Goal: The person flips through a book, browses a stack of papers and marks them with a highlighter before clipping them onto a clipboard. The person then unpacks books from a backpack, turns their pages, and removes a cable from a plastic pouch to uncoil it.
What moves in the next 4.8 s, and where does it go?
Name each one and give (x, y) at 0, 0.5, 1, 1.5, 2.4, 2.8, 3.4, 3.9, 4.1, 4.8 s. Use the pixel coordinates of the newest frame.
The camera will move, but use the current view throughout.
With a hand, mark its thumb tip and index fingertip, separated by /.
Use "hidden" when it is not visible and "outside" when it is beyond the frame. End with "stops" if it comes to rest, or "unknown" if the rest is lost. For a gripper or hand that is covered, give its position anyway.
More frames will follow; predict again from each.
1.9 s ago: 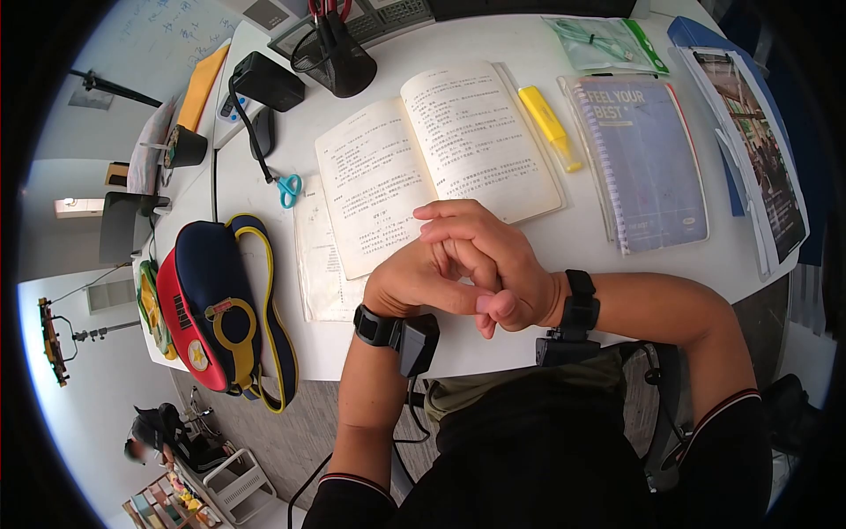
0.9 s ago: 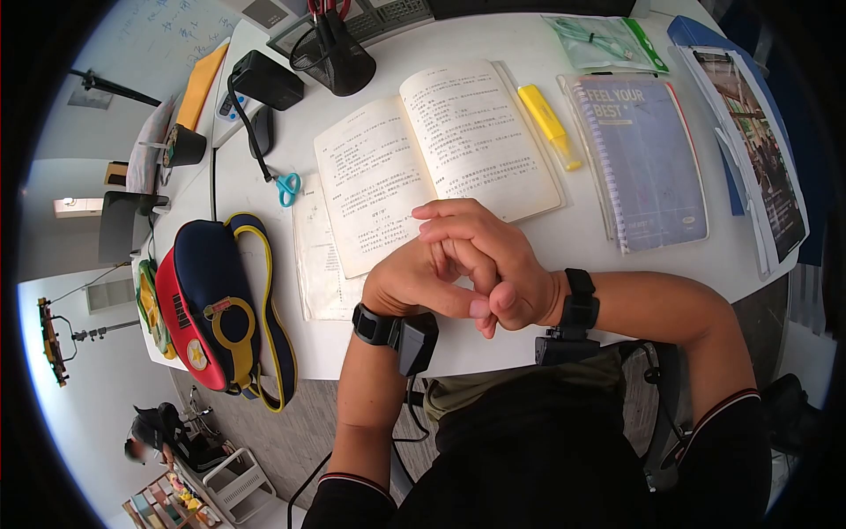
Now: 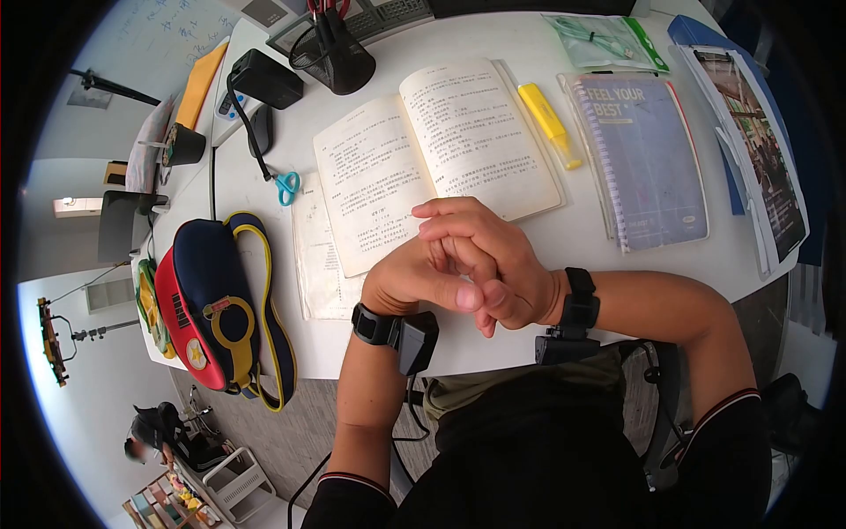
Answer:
left hand: (460, 303)/(480, 307) (463, 288)/(478, 306) (481, 330)/(485, 318) (491, 350)/(503, 341) (594, 328)/(573, 327) (546, 332)/(541, 320) (509, 293)/(531, 312) (328, 134)/(358, 130) (320, 144)/(358, 139) (350, 144)/(383, 148)

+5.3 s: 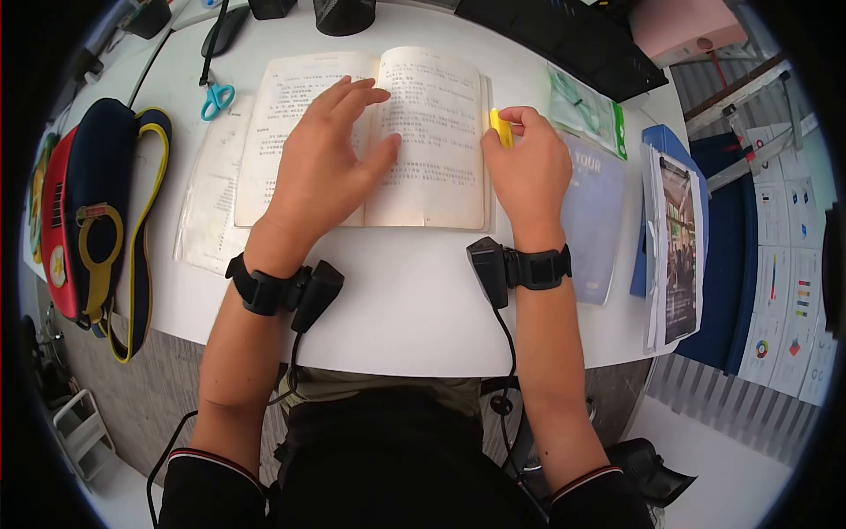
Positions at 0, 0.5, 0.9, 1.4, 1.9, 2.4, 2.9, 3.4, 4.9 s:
yellow highlighter: (504, 135) (503, 133) (507, 128) (502, 132) (507, 128) (511, 118) (504, 119) (498, 122) (501, 128)
left hand: (392, 137)/(378, 97) (411, 237)/(408, 109) (402, 229)/(408, 122) (421, 235)/(428, 170) (421, 226)/(432, 192) (416, 226)/(437, 192) (416, 224)/(434, 195) (418, 224)/(438, 203) (413, 227)/(443, 207)
right hand: (497, 132)/(508, 121) (499, 136)/(507, 120) (505, 132)/(510, 118) (494, 135)/(505, 115) (504, 131)/(511, 116) (514, 123)/(516, 107) (507, 123)/(510, 112) (502, 125)/(506, 114) (500, 126)/(502, 117)

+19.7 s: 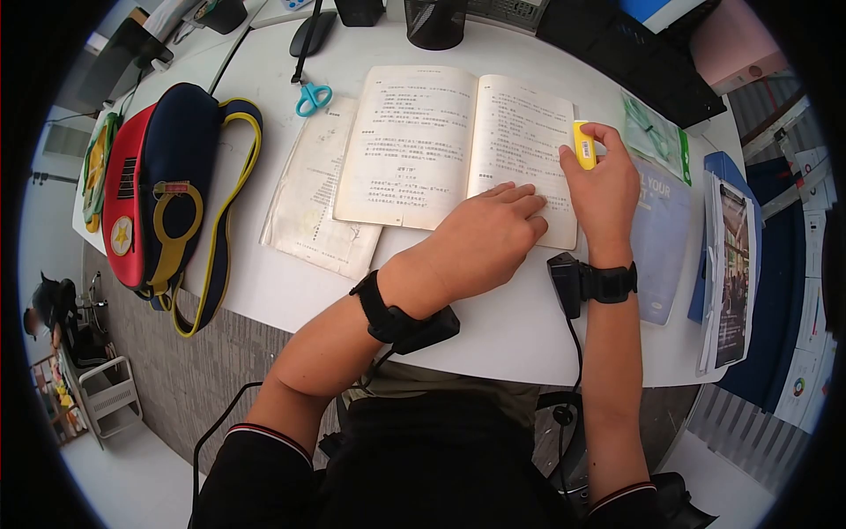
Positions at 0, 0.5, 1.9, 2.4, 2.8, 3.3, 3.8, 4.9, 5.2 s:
yellow highlighter: (586, 149) (598, 145) hidden (601, 146) (614, 143) (632, 156) (631, 156) (587, 163) (583, 161)
left hand: (520, 239)/(533, 223) (520, 240)/(532, 223) (511, 236)/(535, 221) (510, 234)/(534, 216) (517, 238)/(521, 224) (525, 235)/(519, 229) (409, 227)/(406, 231) (575, 217)/(566, 152) (572, 221)/(563, 155)
right hand: (573, 148)/(588, 136) (582, 140)/(606, 119) unknown

